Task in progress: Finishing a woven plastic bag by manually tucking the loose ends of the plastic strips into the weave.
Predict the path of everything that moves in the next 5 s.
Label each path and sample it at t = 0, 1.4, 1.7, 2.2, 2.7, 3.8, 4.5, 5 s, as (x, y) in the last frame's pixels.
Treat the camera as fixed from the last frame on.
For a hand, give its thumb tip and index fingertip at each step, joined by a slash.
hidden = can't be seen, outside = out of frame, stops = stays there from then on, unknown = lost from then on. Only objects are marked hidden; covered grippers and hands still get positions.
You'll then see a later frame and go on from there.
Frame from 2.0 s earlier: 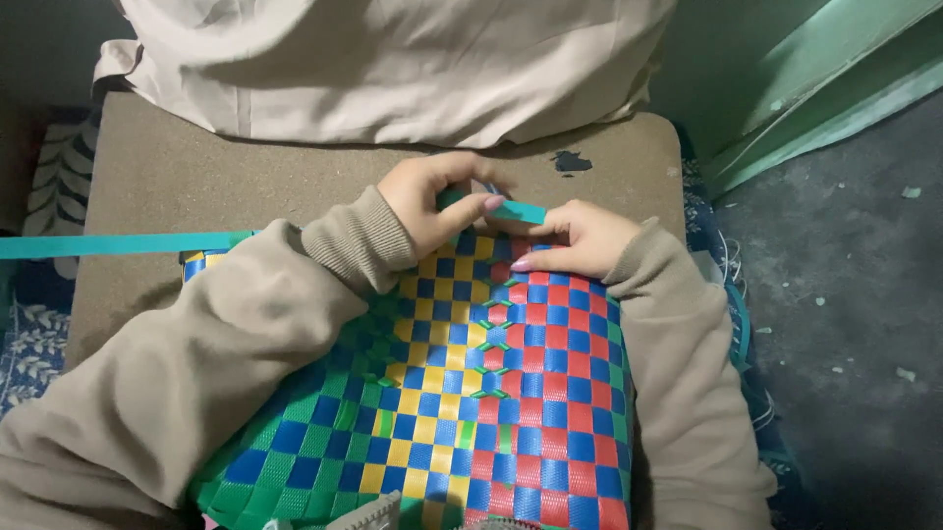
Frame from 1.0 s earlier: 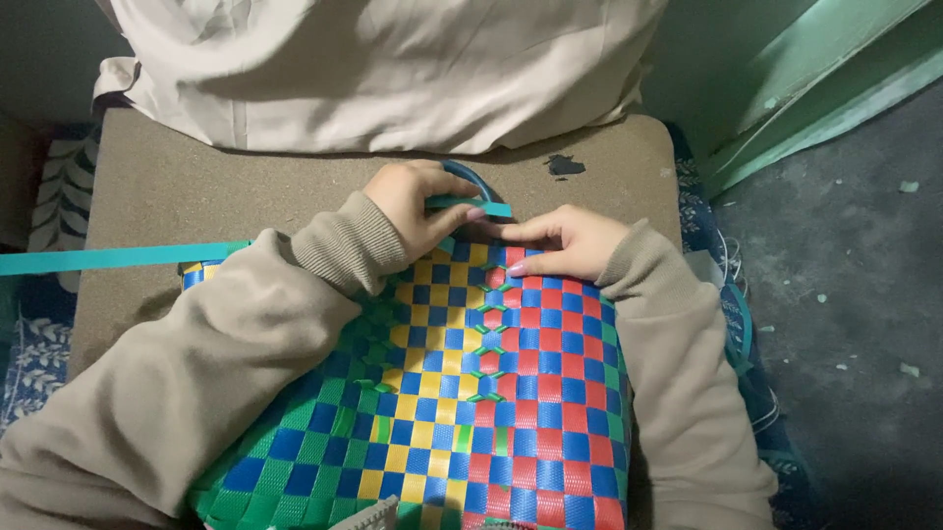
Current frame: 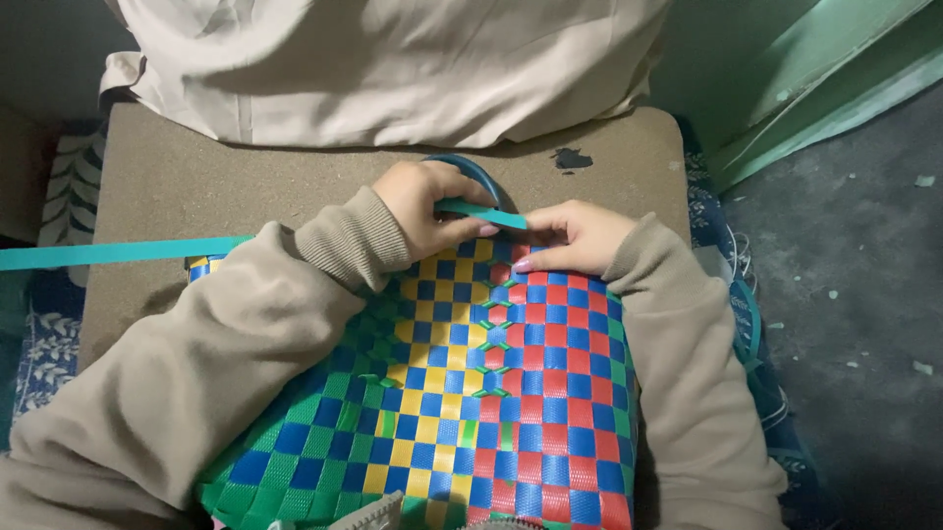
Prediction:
left hand: (492, 220)/(494, 201) (499, 240)/(502, 224) (487, 240)/(489, 231) (458, 238)/(453, 239) (473, 250)/(469, 245) (474, 247)/(455, 222) (488, 256)/(458, 237) (451, 243)/(440, 237)
right hand: (516, 273)/(491, 233) (519, 268)/(490, 204) (522, 260)/(501, 167) (525, 261)/(495, 176) (524, 261)/(494, 183) (524, 256)/(495, 186) (528, 246)/(496, 192) (528, 244)/(498, 193)

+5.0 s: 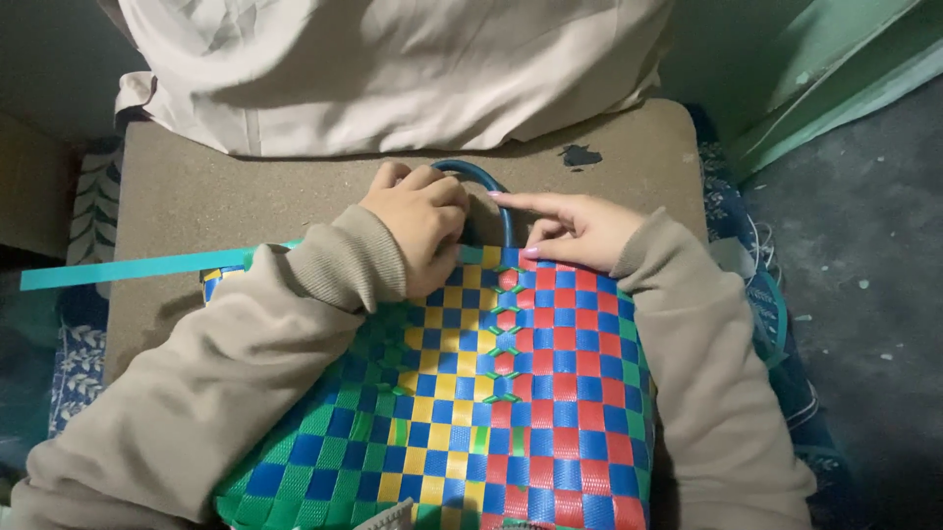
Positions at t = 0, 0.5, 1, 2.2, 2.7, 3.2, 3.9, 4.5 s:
long teal plastic strip: (245, 258) (268, 253) (253, 258) (260, 256) (258, 255) (246, 257) stops
left hand: (455, 248)/(443, 243) (472, 250)/(455, 248) (468, 252)/(450, 250) (483, 269)/(454, 259) (483, 268)/(456, 259) (482, 273)/(460, 257) (488, 259)/(470, 252) (485, 256)/(466, 225)
right hand: (532, 247)/(501, 196) (533, 243)/(500, 193) (519, 245)/(527, 238) (516, 261)/(522, 244) (513, 269)/(526, 250) (510, 272)/(529, 262) (511, 268)/(530, 263) (526, 244)/(542, 250)

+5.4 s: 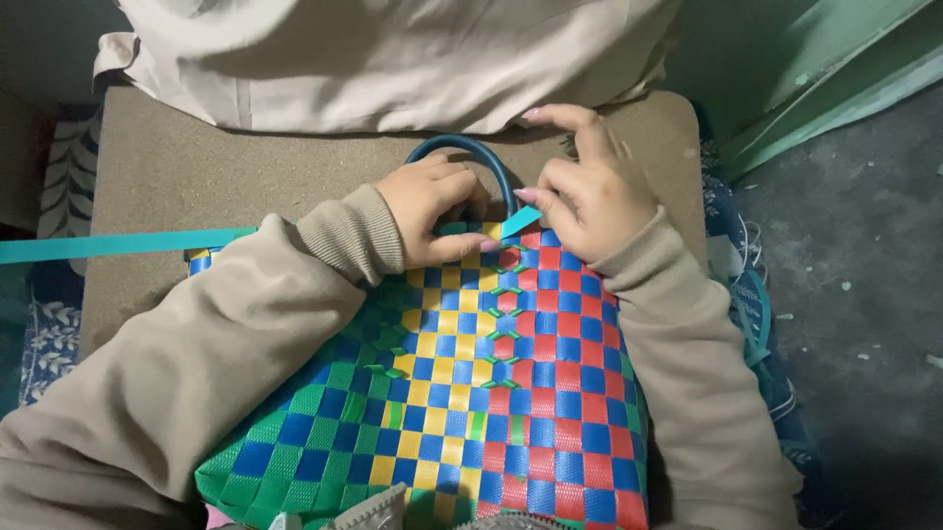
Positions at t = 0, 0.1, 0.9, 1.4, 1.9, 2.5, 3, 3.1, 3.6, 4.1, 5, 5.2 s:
long teal plastic strip: (239, 236) (238, 236) (272, 234) (269, 235) (269, 239) (312, 230) (357, 229) (358, 228) (494, 247) (512, 248) (530, 219) (519, 213)
left hand: (492, 245)/(483, 213) (492, 246)/(487, 201) (504, 248)/(510, 219) (513, 258)/(507, 257) (502, 235)/(495, 246) (508, 236)/(499, 254) (482, 228)/(482, 258) (484, 237)/(479, 266) (470, 335)/(469, 355) (495, 240)/(476, 242) (519, 213)/(481, 252) (543, 217)/(523, 212)
right hand: (523, 190)/(554, 198) (534, 172)/(563, 187) (633, 144)/(616, 161) (588, 139)/(583, 184) (529, 203)/(532, 227) (526, 244)/(505, 237) (522, 238)/(503, 231) (526, 238)/(508, 234) (521, 239)/(509, 243) (537, 221)/(517, 230) (527, 231)/(554, 231) (518, 228)/(542, 235)

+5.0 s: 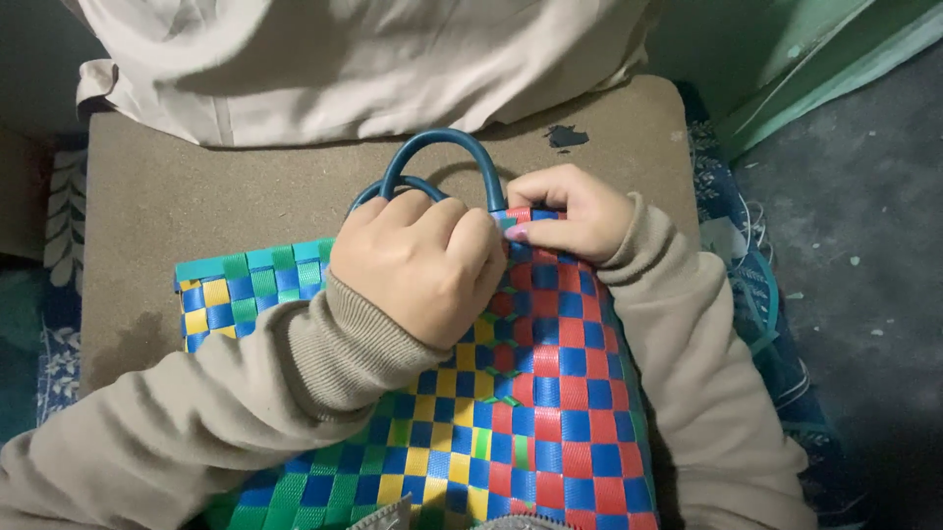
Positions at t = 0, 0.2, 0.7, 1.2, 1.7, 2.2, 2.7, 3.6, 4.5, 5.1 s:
long teal plastic strip: (504, 224) (494, 218) (490, 206) (497, 232) (484, 240) (427, 254) (466, 216) (467, 225) (478, 244) (484, 239)
left hand: (492, 219)/(457, 260) (518, 221)/(497, 217) (510, 246)/(526, 230) (437, 308)/(468, 314) (448, 300)/(427, 270) (415, 336)/(504, 246) (511, 271)/(502, 239) (469, 227)/(439, 249) (458, 230)/(441, 262) (516, 259)/(517, 207)
right hand: (509, 232)/(537, 229) (500, 230)/(526, 235) (507, 235)/(531, 233) (512, 239)/(534, 230) (489, 208)/(513, 210) (497, 236)/(504, 265) (502, 253)/(505, 258) (508, 223)/(493, 209) (502, 238)/(489, 230) (513, 234)/(507, 239)

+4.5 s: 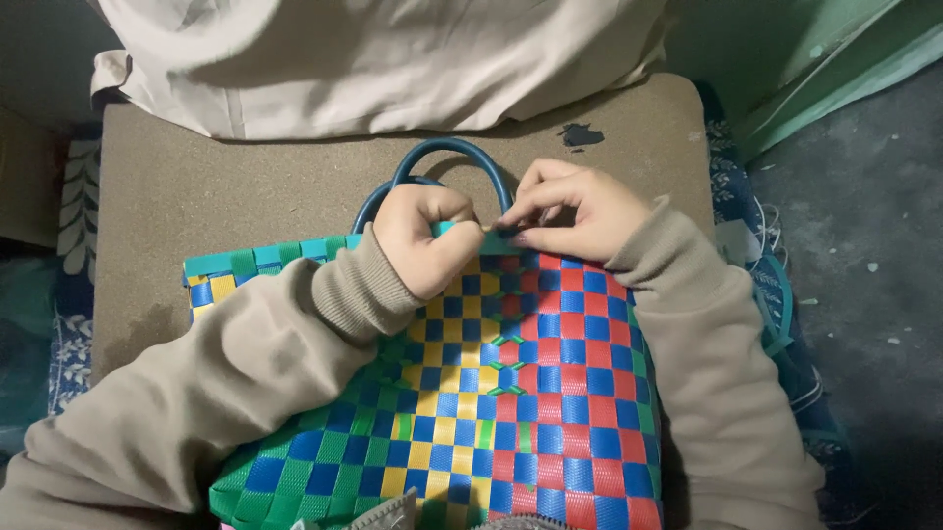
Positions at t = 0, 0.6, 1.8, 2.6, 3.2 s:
left hand: (475, 227)/(457, 259) (533, 259)/(536, 206) (493, 259)/(502, 239) (501, 259)/(491, 240) (512, 262)/(505, 231)
right hand: (518, 237)/(504, 228) (528, 233)/(522, 237) (528, 212)/(507, 216) (532, 210)/(506, 215) (530, 240)/(502, 234)

